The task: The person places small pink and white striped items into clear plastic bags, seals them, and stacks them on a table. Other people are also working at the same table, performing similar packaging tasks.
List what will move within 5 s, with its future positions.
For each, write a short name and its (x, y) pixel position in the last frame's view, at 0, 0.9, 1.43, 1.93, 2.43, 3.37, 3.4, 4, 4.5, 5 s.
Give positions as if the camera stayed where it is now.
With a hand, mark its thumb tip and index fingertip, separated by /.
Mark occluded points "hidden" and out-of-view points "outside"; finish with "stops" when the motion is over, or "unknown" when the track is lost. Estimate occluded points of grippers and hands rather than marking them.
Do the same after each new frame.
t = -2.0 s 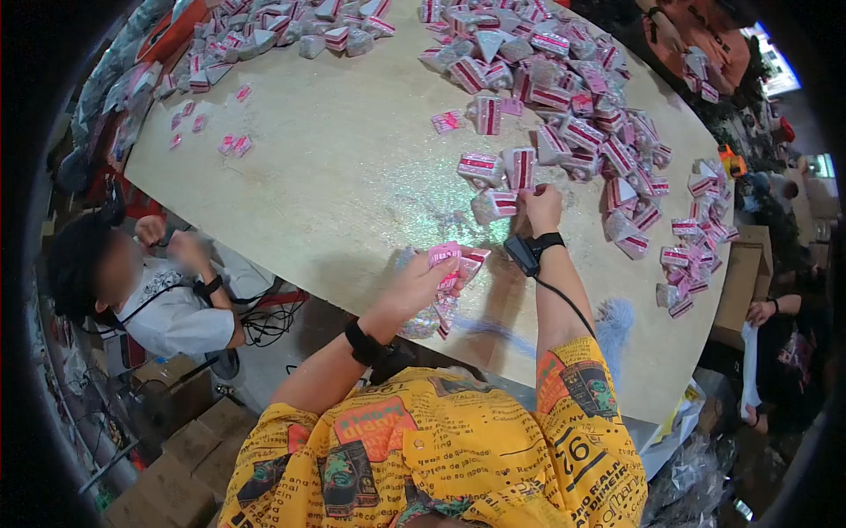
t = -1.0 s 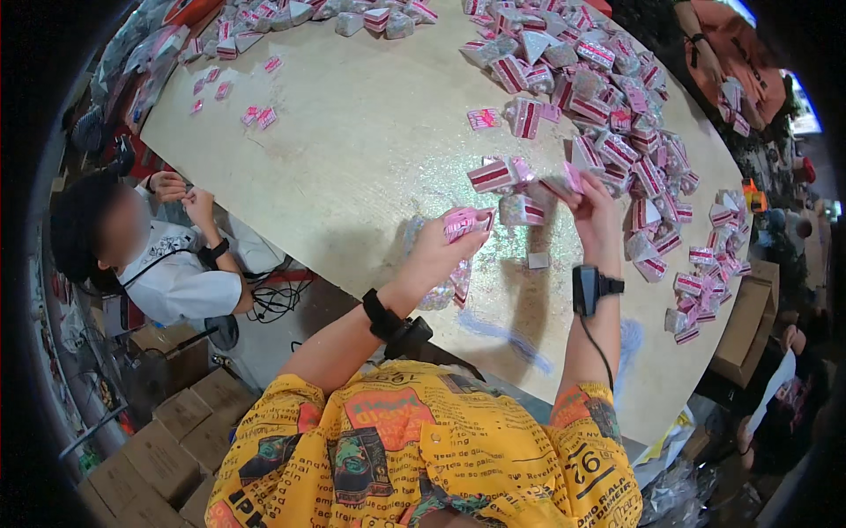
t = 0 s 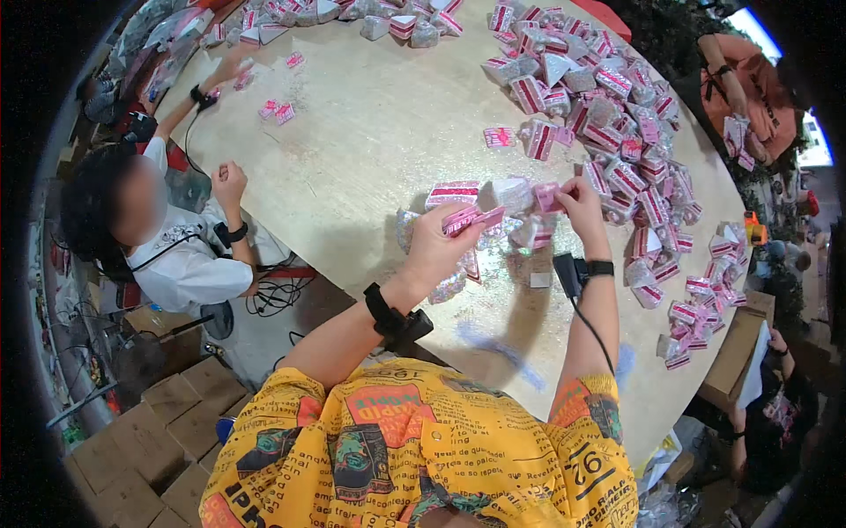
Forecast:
bunch of tagged cake-slice ornaments: (452, 238) (578, 338) (569, 343) (558, 352) (553, 337) (482, 301) (483, 300) (491, 316) (496, 319) (502, 334)
thin pale blue string: hidden hidden hidden hidden hidden hidden hidden (528, 367) (551, 352) (555, 344)
left hand: (481, 226)/(478, 214) (614, 239)/(625, 267) (617, 298)/(623, 295) (599, 319)/(611, 308) (587, 293)/(589, 301) (496, 239)/(494, 251) (497, 241)/(495, 252) (517, 264)/(514, 273) (524, 273)/(517, 285) (539, 300)/(534, 304)
right hand: (558, 194)/(562, 194) (622, 297)/(618, 295) (616, 311)/(637, 288) (578, 330)/(609, 302) (614, 336)/(649, 307) (545, 362)/(547, 361) (545, 361)/(547, 360) (544, 352)/(545, 353) (562, 356)/(555, 353) (571, 345)/(567, 341)

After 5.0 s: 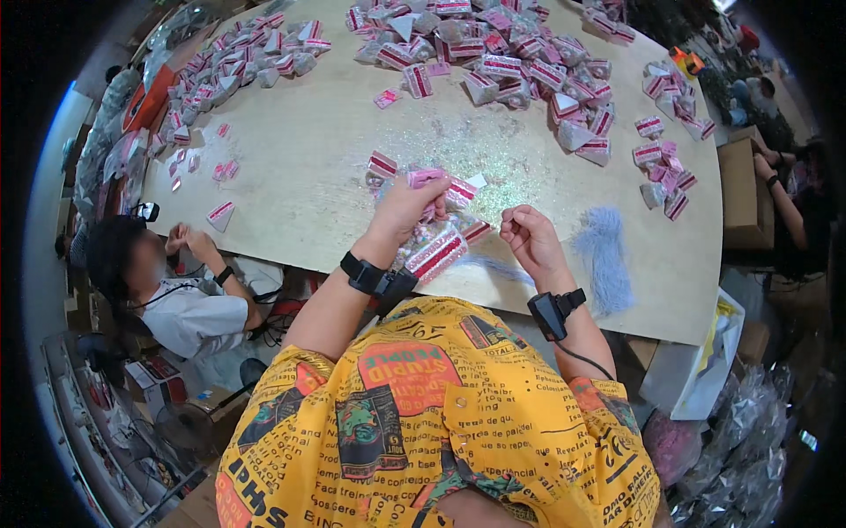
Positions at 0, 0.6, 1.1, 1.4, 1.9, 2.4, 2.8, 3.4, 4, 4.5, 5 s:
bunch of tagged cake-slice ornaments: (436, 228) (450, 239) (454, 234) (456, 233) (456, 231) (456, 232) (454, 233) (452, 232) (449, 223) stops
thin pale blue string: (502, 220) (480, 184) (479, 185) (475, 183) (480, 189) (473, 186) (471, 190) (474, 193) (482, 194) (492, 183) (495, 182)
left hand: (449, 181)/(450, 189) (477, 201)/(480, 198) (474, 196)/(475, 198) (474, 196)/(476, 196) (478, 193)/(479, 195) (476, 193)/(479, 193) (478, 197)/(482, 197) (480, 202)/(486, 204) (482, 203)/(488, 191) stops
right hand: (519, 214)/(513, 213) (494, 186)/(489, 183) (498, 188)/(491, 180) (500, 185)/(490, 177) (497, 193)/(494, 184) (484, 192)/(486, 185) (480, 193)/(480, 185) (484, 200)/(485, 194) (488, 200)/(490, 194) (497, 184)/(495, 178) (499, 175)/(498, 181)

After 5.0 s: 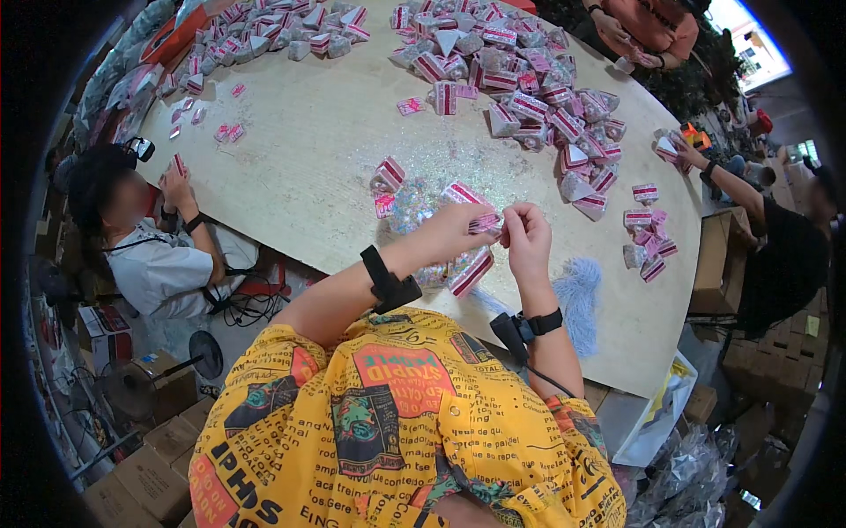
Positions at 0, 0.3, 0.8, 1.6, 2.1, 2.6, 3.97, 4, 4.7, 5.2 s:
bunch of tagged cake-slice ornaments: (453, 243) (463, 246) (473, 218) (490, 218) (489, 219) (492, 222) (488, 215) stops
thin pale blue string: (502, 216) (506, 208) (514, 200) (521, 182) (535, 188) (527, 188) (532, 195) (533, 197) (518, 199) (511, 198)
left hand: (489, 236)/(494, 220) (494, 209)/(499, 207) (493, 176)/(494, 178) (515, 178)/(509, 179) (511, 181)/(507, 182) (527, 185)/(522, 187) (512, 189)/(506, 195) (510, 186)/(505, 193) (511, 193)/(514, 200) (509, 202)/(509, 212)
right hand: (508, 211)/(504, 216) (517, 200)/(517, 202) (533, 216)/(536, 216) (531, 186)/(535, 187) (558, 200)/(560, 198) (531, 192)/(534, 190) (558, 187)/(556, 187) (557, 190)/(554, 191) (523, 199)/(511, 200) (516, 203)/(510, 194)

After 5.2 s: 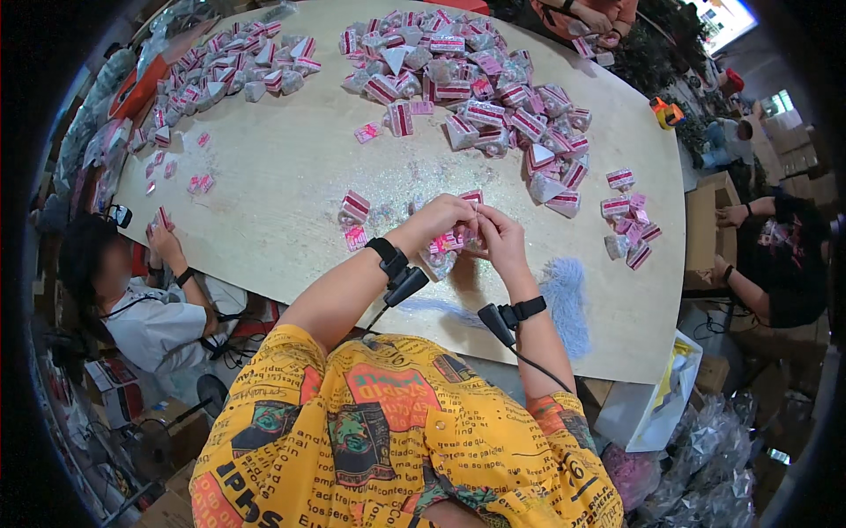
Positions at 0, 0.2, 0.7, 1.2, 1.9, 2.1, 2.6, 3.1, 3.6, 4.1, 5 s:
bunch of tagged cake-slice ornaments: (453, 238) (451, 242) (462, 237) (450, 241) (454, 242) (454, 241) (454, 242) (537, 226) (658, 279) (642, 284) (642, 284)
pink striped cake-slice ornament: (353, 207) (353, 207) (353, 207) (353, 207) (353, 207) (353, 207) (353, 207) (356, 209) (359, 210) (385, 212) (454, 209)
thin pale blue string: (476, 213) hidden hidden hidden (476, 217) (479, 215) (475, 217) (682, 217) hidden hidden hidden
left hand: (474, 217)/(475, 227) (477, 220)/(479, 228) (484, 223)/(486, 227) (473, 212)/(475, 220) (474, 220)/(473, 224) (475, 220)/(474, 223) (473, 224)/(473, 230) (375, 171)/(379, 169) (360, 219)/(357, 200) (382, 221)/(386, 216) (416, 241)/(417, 240)
right hand: (481, 217)/(474, 209) (479, 215)/(478, 212) (489, 212)/(486, 219) (482, 209)/(481, 213) (481, 219)/(481, 219) (483, 216)/(483, 217) (482, 220)/(482, 220) (767, 234)/(763, 228) (646, 258)/(643, 260) (459, 251)/(473, 225) (442, 229)/(471, 198)

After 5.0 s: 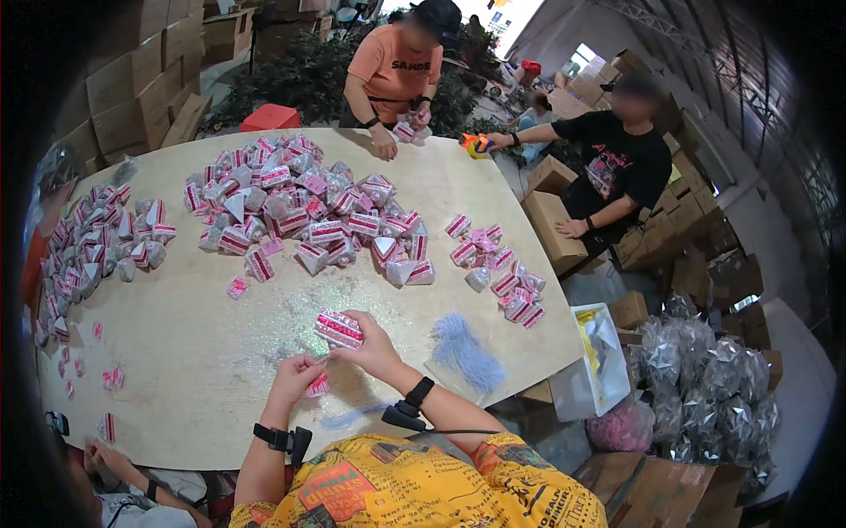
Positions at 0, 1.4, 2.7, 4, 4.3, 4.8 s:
pink striped cake-slice ornament: (338, 329) (272, 372) (213, 403) hidden hidden hidden
pink striped cake-slice ornament: hidden hidden (257, 222) (298, 375) (311, 428) (329, 397)
left hand: (321, 368)/(321, 367) (273, 350)/(282, 349) (215, 400)/(220, 392) (296, 374)/(314, 365) (312, 392)/(321, 379) (325, 380)/(323, 371)
right hand: (337, 350)/(347, 313) (278, 343)/(273, 336) (248, 226)/(245, 201) (313, 400)/(294, 372) (331, 437)/(307, 424) (331, 357)/(325, 348)

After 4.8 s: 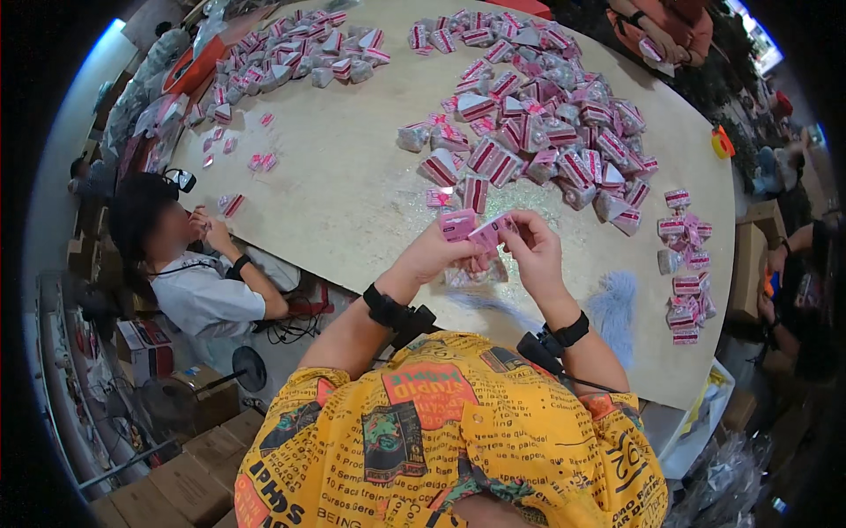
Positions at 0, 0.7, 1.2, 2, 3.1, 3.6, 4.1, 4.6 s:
pink striped cake-slice ornament: (476, 268) (412, 283) (377, 241) (373, 219) hidden hidden hidden hidden
pink striped cake-slice ornament: (440, 166) (440, 166) (440, 166) (440, 166) (440, 196) (460, 205) (469, 210) (442, 229)
pink striped cake-slice ornament: (412, 136) (412, 136) (412, 136) (412, 136) (412, 136) (398, 153) (457, 224) (467, 216)
left hand: (484, 248)/(488, 240) (425, 247)/(434, 250) (416, 211)/(410, 211) (400, 204)/(410, 204) (412, 207)/(416, 211) (409, 210)/(413, 212) (404, 216)/(406, 219) (409, 215)/(408, 218)
right hand: (504, 232)/(504, 221) (426, 243)/(423, 237) (434, 203)/(437, 185) (457, 132)/(458, 137) (444, 172)/(448, 175) (436, 141)/(435, 137) (446, 186)/(443, 185) (452, 193)/(448, 193)

